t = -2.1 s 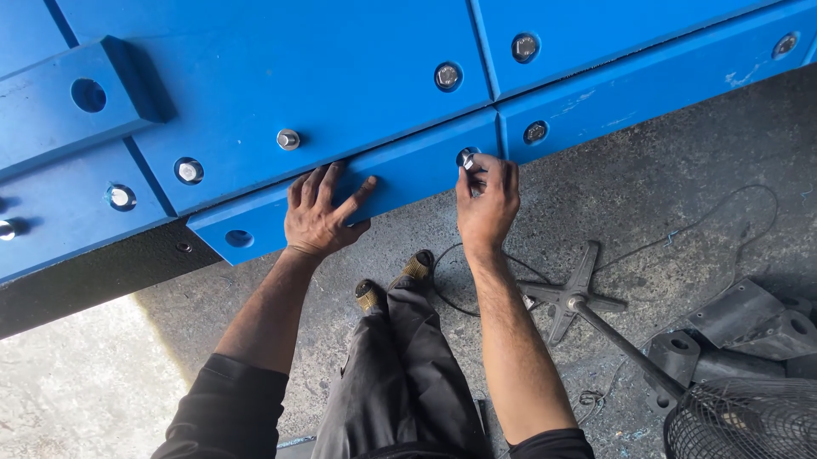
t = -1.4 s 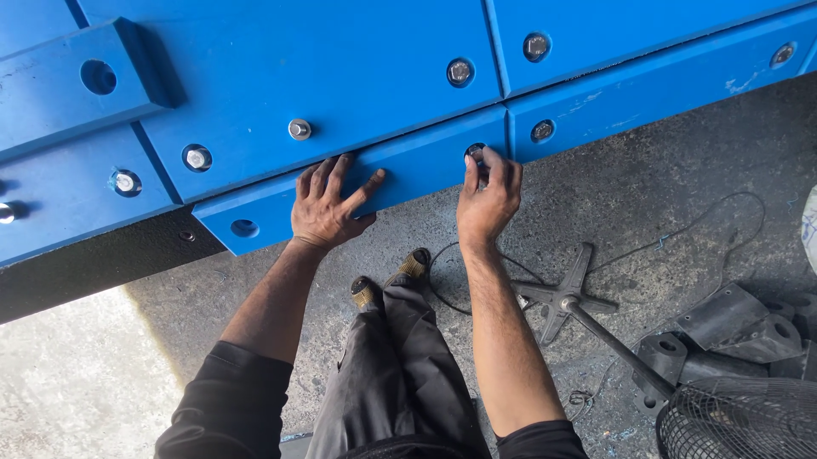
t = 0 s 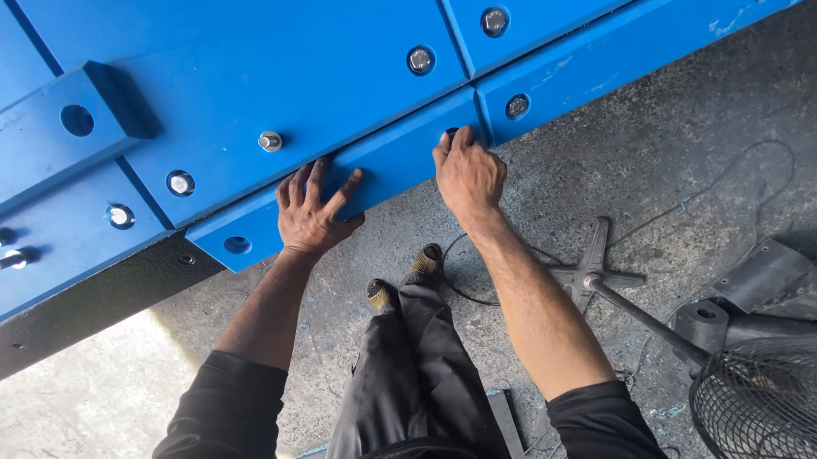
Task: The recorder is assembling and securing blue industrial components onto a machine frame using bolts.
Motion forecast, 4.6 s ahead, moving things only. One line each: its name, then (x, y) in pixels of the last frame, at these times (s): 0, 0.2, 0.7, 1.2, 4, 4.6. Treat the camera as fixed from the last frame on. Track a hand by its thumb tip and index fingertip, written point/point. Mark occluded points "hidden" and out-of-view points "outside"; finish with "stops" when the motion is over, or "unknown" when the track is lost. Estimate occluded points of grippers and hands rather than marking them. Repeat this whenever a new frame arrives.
silver hex bolt: (452, 134) (450, 139) (503, 145) stops
blue two-hole plastic strip: (342, 181) (339, 181) (353, 173) (369, 167) (361, 190) (412, 185)
left hand: (359, 225)/(361, 176) (358, 228)/(359, 176) (356, 215)/(362, 167) (360, 208)/(364, 167) (288, 259)/(234, 210) (295, 270)/(246, 223)
right hand: (443, 142)/(461, 144) (444, 141)/(462, 145) (487, 162)/(485, 167) (480, 166)/(483, 150) unknown

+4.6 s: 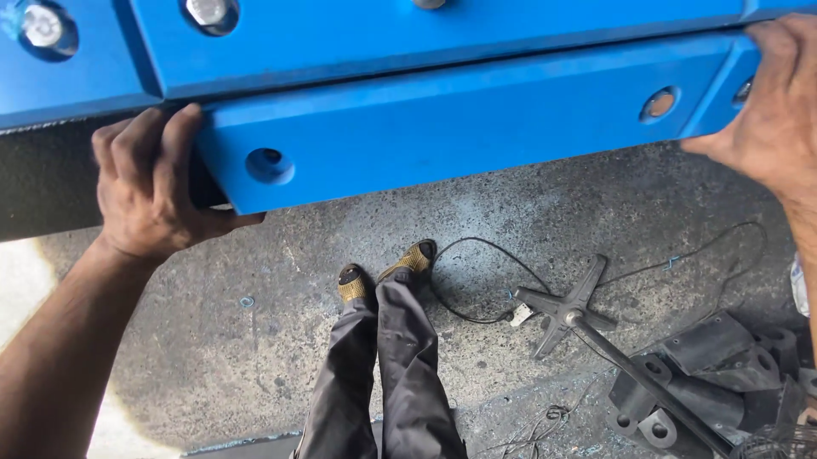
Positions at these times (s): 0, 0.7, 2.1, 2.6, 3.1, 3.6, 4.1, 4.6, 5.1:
silver hex bolt: (429, 3) (429, 3) (407, 135) (410, 129) (413, 128) (419, 126) (402, 137) (403, 134) (397, 156)
blue two-hole plastic strip: (472, 124) (476, 150) (539, 84) (544, 80) (558, 81) (555, 86) (552, 88) (557, 88) (462, 139)
left hand: (262, 212)/(193, 114) (258, 238)/(187, 143) (378, 170)/(353, 84) (383, 188)/(354, 83) (386, 176)/(358, 86) (385, 190)/(360, 89) (386, 189)/(361, 89) (385, 185)/(358, 91) (378, 196)/(356, 108)
right hand: (684, 126)/(771, 46) (637, 143)/(706, 62) (393, 148)/(402, 124) (381, 125)/(414, 139) (396, 139)/(421, 152) (402, 138)/(425, 154) (392, 140)/(424, 146) (391, 141)/(420, 145) (407, 147)/(431, 163)

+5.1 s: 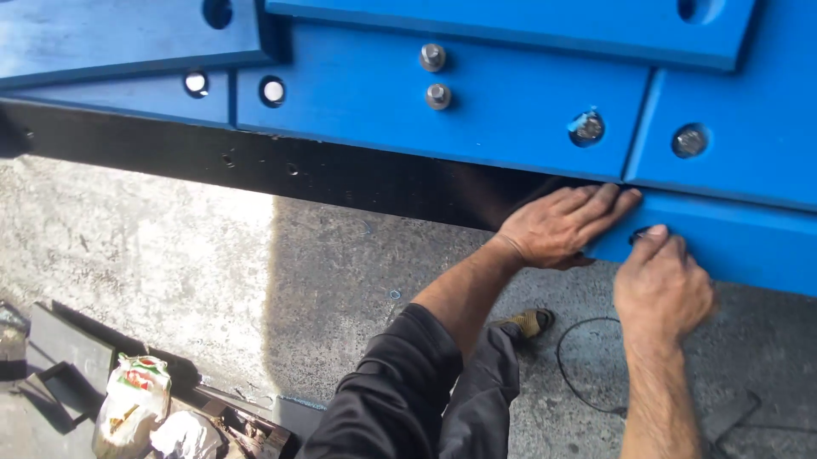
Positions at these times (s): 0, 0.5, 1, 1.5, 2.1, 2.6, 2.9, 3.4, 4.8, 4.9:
silver hex bolt: (641, 237) (630, 247) (621, 254) (598, 222) (558, 164) stops
blue two-hole plastic strip: (740, 249) (713, 260) (760, 266) (750, 233) (704, 148) stops
scuffed blue two-hole plastic strip: (511, 19) (511, 19) (511, 19) (511, 19) outside (695, 153) (499, 218) (484, 162) (413, 136) (400, 126)
left hand: (588, 260)/(630, 192) (602, 256)/(627, 202) (579, 267)/(616, 214) (571, 257)/(590, 233) (400, 284)/(403, 260) (395, 256)/(392, 227) (327, 201)/(275, 150) (325, 163)/(285, 116) (276, 136)/(244, 96) (266, 131)/(237, 97)
right hand: (647, 232)/(659, 252) (625, 247)/(656, 261) (647, 249)/(648, 273) (549, 141)/(562, 131) (542, 69)/outside (673, 237)/(703, 187) (490, 262)/(533, 189) (480, 197)/(499, 130) (570, 186)/(630, 120) (569, 185)/(629, 120)

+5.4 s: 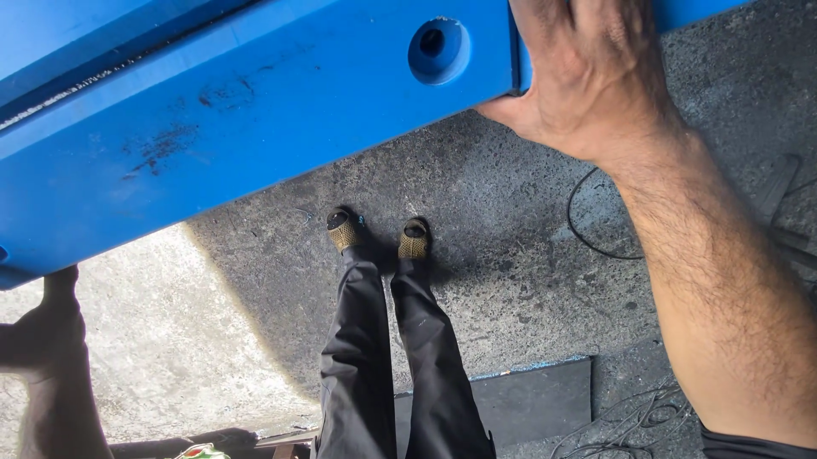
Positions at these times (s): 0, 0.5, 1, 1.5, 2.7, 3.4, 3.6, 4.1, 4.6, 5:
scuffed blue two-hole plastic strip: (223, 121) (235, 123) (237, 253) (295, 265) (275, 144) (242, 130) (249, 131) (252, 128) (285, 117) (373, 71)
left hand: (62, 259)/(38, 249) (80, 258)/(29, 247) (138, 341)/(160, 276) (260, 308)/(224, 244) (175, 240)/(23, 181) (61, 273)/(23, 263) (66, 264)/(18, 257) (91, 260)/(44, 278) (117, 252)/(65, 272) (135, 236)/(84, 256)

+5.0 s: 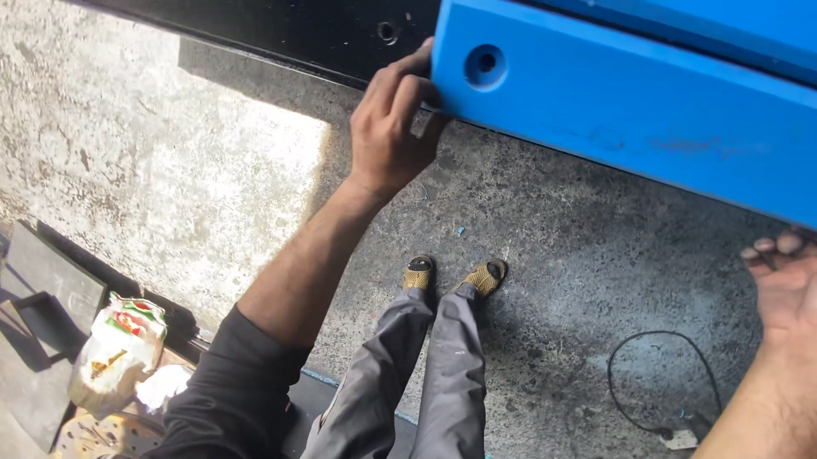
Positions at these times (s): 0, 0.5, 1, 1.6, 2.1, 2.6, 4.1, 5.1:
scuffed blue two-hole plastic strip: (677, 117) (669, 133) (609, 156) (565, 150) (564, 150) (573, 167) (541, 161) (540, 160)
silver hex bolt: hidden hidden (716, 2) (716, 2) (716, 2) (716, 2) (735, 215) (726, 210)
left hand: (449, 106)/(429, 94) (441, 124)/(422, 107) (486, 171)/(526, 119) (562, 210)/(658, 168) (559, 212)/(646, 172) (561, 209)/(617, 184) (545, 220)/(613, 184) (545, 220)/(616, 184)
right hand: outside/(798, 243) outside/(803, 252) (808, 226)/(737, 227) (756, 212)/(693, 220) (746, 215)/(682, 230) (653, 60)/(708, 30) (704, 217)/(728, 224) (703, 206)/(722, 221)

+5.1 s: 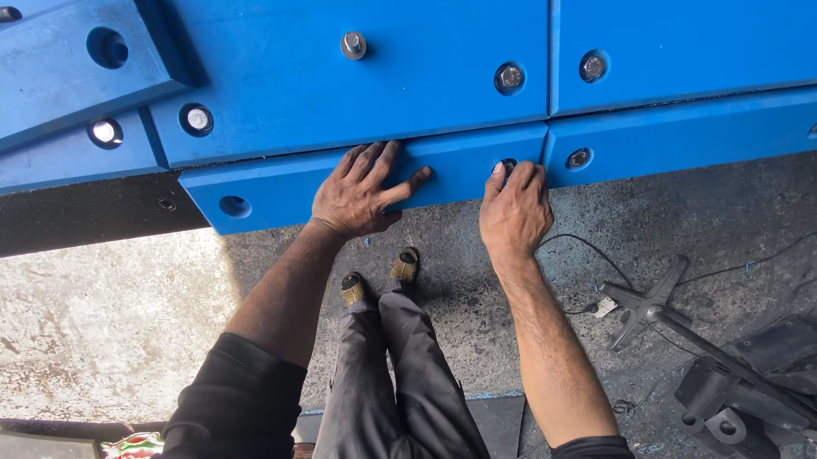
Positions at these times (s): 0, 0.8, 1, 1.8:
scuffed blue two-hole plastic strip: (368, 180) (363, 177) (367, 173) (417, 148)
silver hex bolt: (507, 167) (502, 167) (508, 161) (576, 135)
left hand: (400, 223)/(428, 177) (399, 220)/(426, 173) (401, 219)/(431, 171) (458, 176)/(492, 140)
right hand: (498, 167)/(518, 171) (495, 172)/(521, 169) (499, 170)/(524, 166) (564, 146)/(591, 148)

